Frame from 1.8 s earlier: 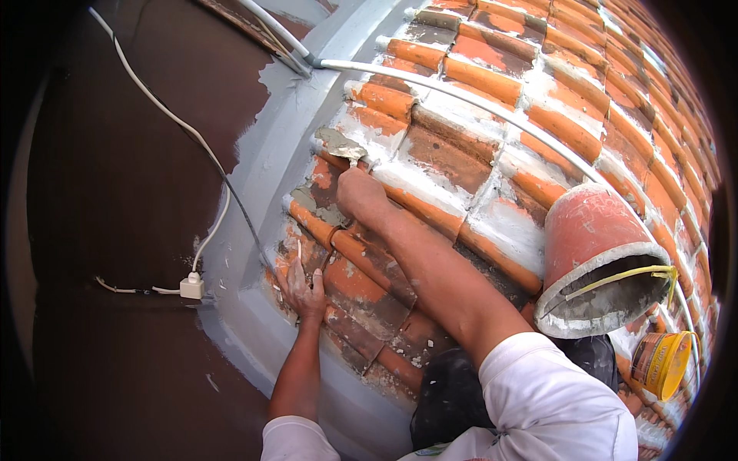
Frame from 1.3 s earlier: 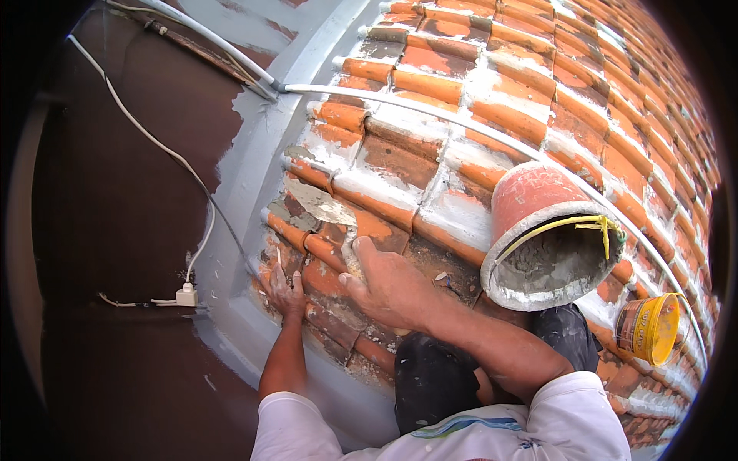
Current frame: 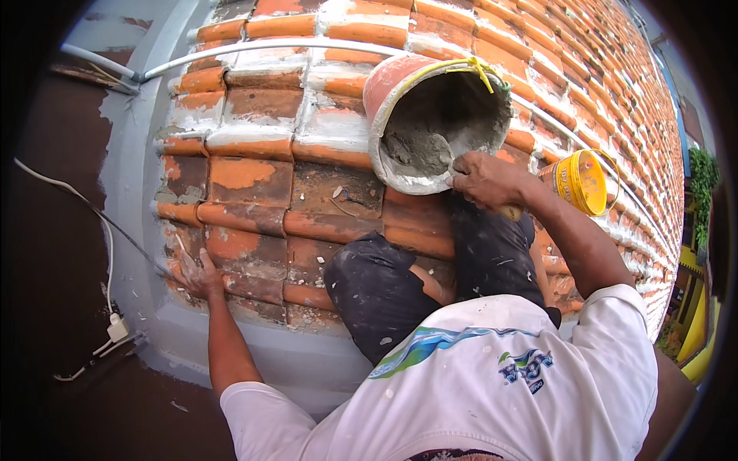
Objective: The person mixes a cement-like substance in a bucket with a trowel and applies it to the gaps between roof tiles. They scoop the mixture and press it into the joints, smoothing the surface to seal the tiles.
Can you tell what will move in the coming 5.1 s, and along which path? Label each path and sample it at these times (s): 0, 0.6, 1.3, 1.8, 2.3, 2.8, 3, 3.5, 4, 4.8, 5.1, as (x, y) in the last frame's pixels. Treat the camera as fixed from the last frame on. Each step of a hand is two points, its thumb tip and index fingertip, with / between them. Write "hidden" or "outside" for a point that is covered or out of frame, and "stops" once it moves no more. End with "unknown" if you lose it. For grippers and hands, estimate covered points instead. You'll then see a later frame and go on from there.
metal trowel with wooden handle: (444, 164) (337, 181) (199, 68) (187, 69) (205, 64) (194, 74) (190, 73) (216, 71) (219, 68) (193, 68) (187, 75)
right hand: (451, 179)/(464, 189) (384, 224)/(370, 219) (214, 81)/(220, 76) (204, 80)/(206, 82) (214, 85)/(219, 82) (202, 90)/(207, 88) (201, 89)/(205, 85) (221, 94)/(224, 92) (231, 85)/(234, 85) (204, 89)/(205, 89) (201, 90)/(203, 89)

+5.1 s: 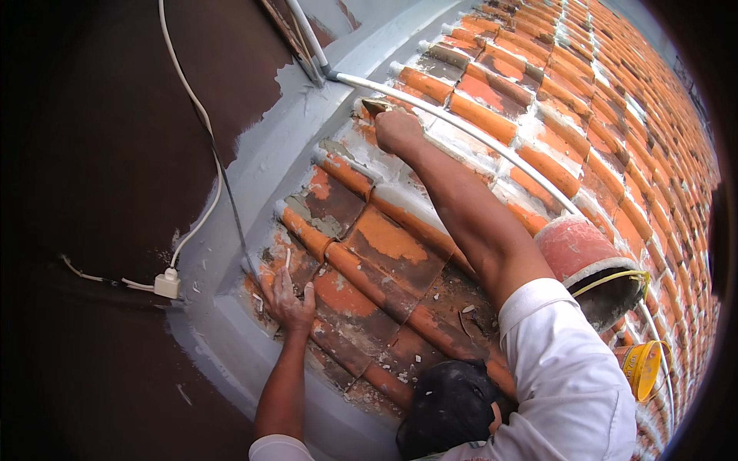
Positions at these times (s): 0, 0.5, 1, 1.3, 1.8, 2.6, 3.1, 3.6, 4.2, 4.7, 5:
metal trowel with wooden handle: (378, 108) (415, 130) (559, 365) (593, 331) (564, 333) (449, 163) (432, 134) (425, 126) (407, 122) (413, 122) (429, 140)
right hand: (386, 132)/(386, 132) (413, 155)/(414, 157) (569, 420)/(572, 406) (589, 368)/(591, 369) (559, 362)/(561, 366) (446, 205)/(451, 201) (425, 162)/(431, 160) (430, 152)/(429, 152) (404, 142)/(405, 145) (414, 146)/(417, 145) (427, 166)/(429, 166)

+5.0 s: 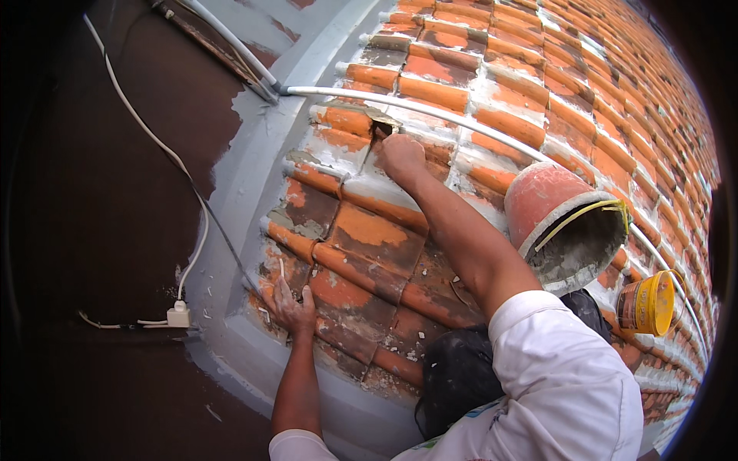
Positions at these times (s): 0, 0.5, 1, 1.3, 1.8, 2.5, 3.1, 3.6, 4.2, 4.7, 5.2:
metal trowel with wooden handle: (385, 128) (384, 128) (382, 126) (388, 129) (366, 116) (574, 306) (568, 266) (540, 351) (405, 129) (386, 135) (409, 137)
right hand: (389, 152)/(392, 152) (393, 152)/(394, 150) (377, 149)/(380, 149) (390, 154)/(393, 155) (372, 136)/(376, 135) (588, 358)/(599, 342) (576, 296)/(574, 294) (573, 379)/(553, 379) (404, 170)/(408, 173) (388, 163)/(393, 163) (416, 168)/(415, 166)

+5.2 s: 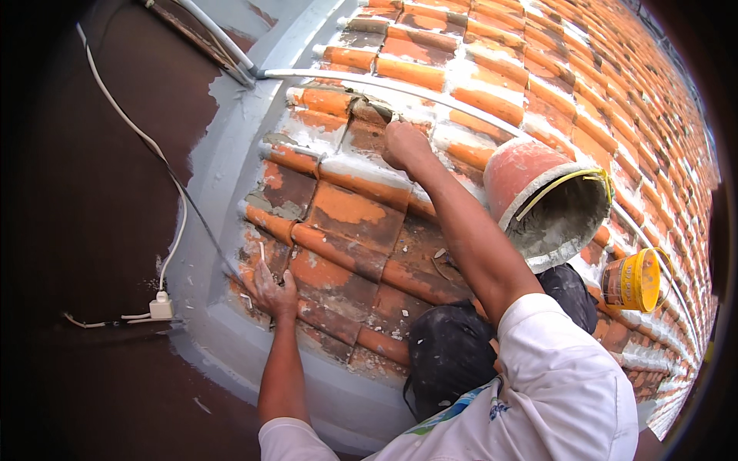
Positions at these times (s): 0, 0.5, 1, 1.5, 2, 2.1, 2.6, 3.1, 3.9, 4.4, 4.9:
metal trowel with wooden handle: (386, 115) (388, 108) (398, 114) (400, 131) (557, 275) (574, 279) (601, 268) (566, 244) (554, 281) (402, 268) (299, 214)
left hand: (285, 275)/(259, 261) (284, 276)/(258, 262) (285, 275)/(259, 261) (284, 275)/(259, 260) (328, 233)/(317, 211) (364, 201)/(359, 180) (410, 191)/(406, 185) (451, 214)/(451, 203) (441, 273)/(422, 236) (330, 299)/(293, 292) (337, 304)/(296, 295)
right hand: (393, 145)/(393, 144) (397, 140)/(396, 140) (403, 142)/(402, 139) (405, 164)/(407, 163) (540, 333)/(548, 313) (552, 342)/(561, 323) (589, 321)/(594, 306) (568, 285)/(575, 277) (580, 301)/(563, 304) (424, 304)/(417, 298) (310, 243)/(318, 240)

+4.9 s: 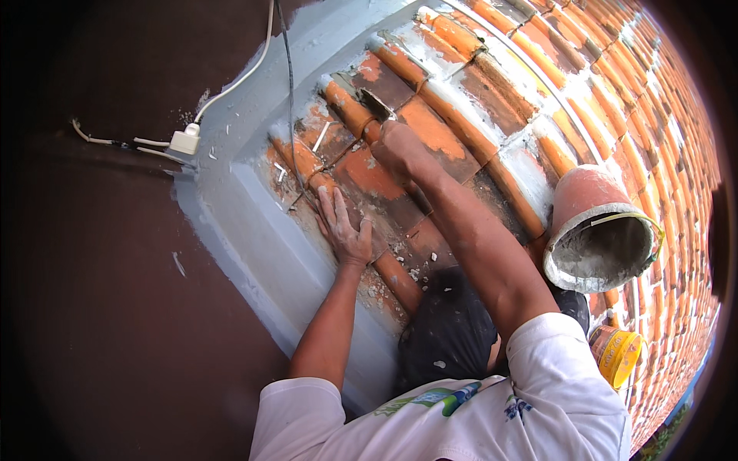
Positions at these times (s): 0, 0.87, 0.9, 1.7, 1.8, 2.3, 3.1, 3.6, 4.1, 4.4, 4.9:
metal trowel with wooden handle: (383, 113) (389, 121) (392, 123) (391, 147) (392, 148) (408, 155) (600, 265) (580, 278) (481, 210) (405, 144) (368, 144)
right hand: (379, 144)/(386, 146) (396, 149)/(399, 152) (398, 151)/(402, 154) (371, 184)/(381, 180) (376, 190)/(384, 184) (398, 195)/(402, 192) (600, 293)/(599, 297) (580, 299)/(578, 312) (477, 260)/(476, 252) (395, 178)/(404, 173) (369, 184)/(374, 180)

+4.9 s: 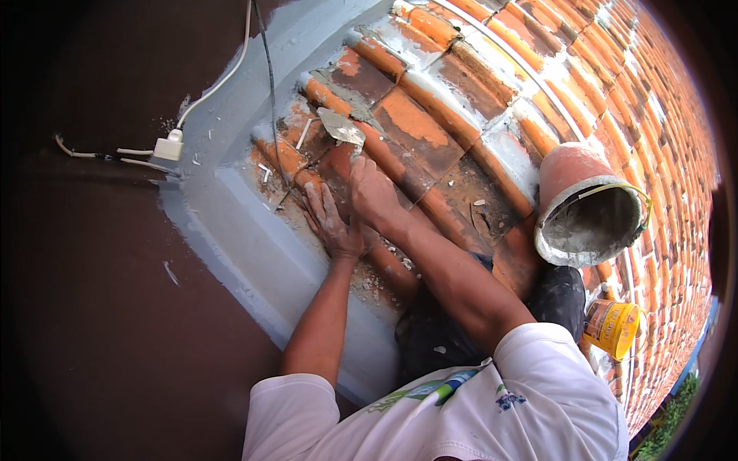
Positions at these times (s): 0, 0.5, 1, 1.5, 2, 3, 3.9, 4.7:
metal trowel with wooden handle: (352, 137) (377, 151) (395, 145) (403, 158) (382, 142) (568, 269) (569, 232) (484, 210)
left hand: (365, 209)/(322, 184) (358, 213)/(322, 184) (356, 213)/(321, 184) (355, 213)/(320, 185) (356, 214)/(320, 184) (359, 206)/(325, 183) (344, 204)/(314, 178) (349, 208)/(318, 182)
right hand: (355, 177)/(360, 173) (391, 185)/(396, 180) (409, 180)/(414, 177) (397, 199)/(402, 197) (378, 186)/(383, 184) (571, 315)/(568, 298) (562, 254)/(563, 254) (483, 258)/(479, 253)

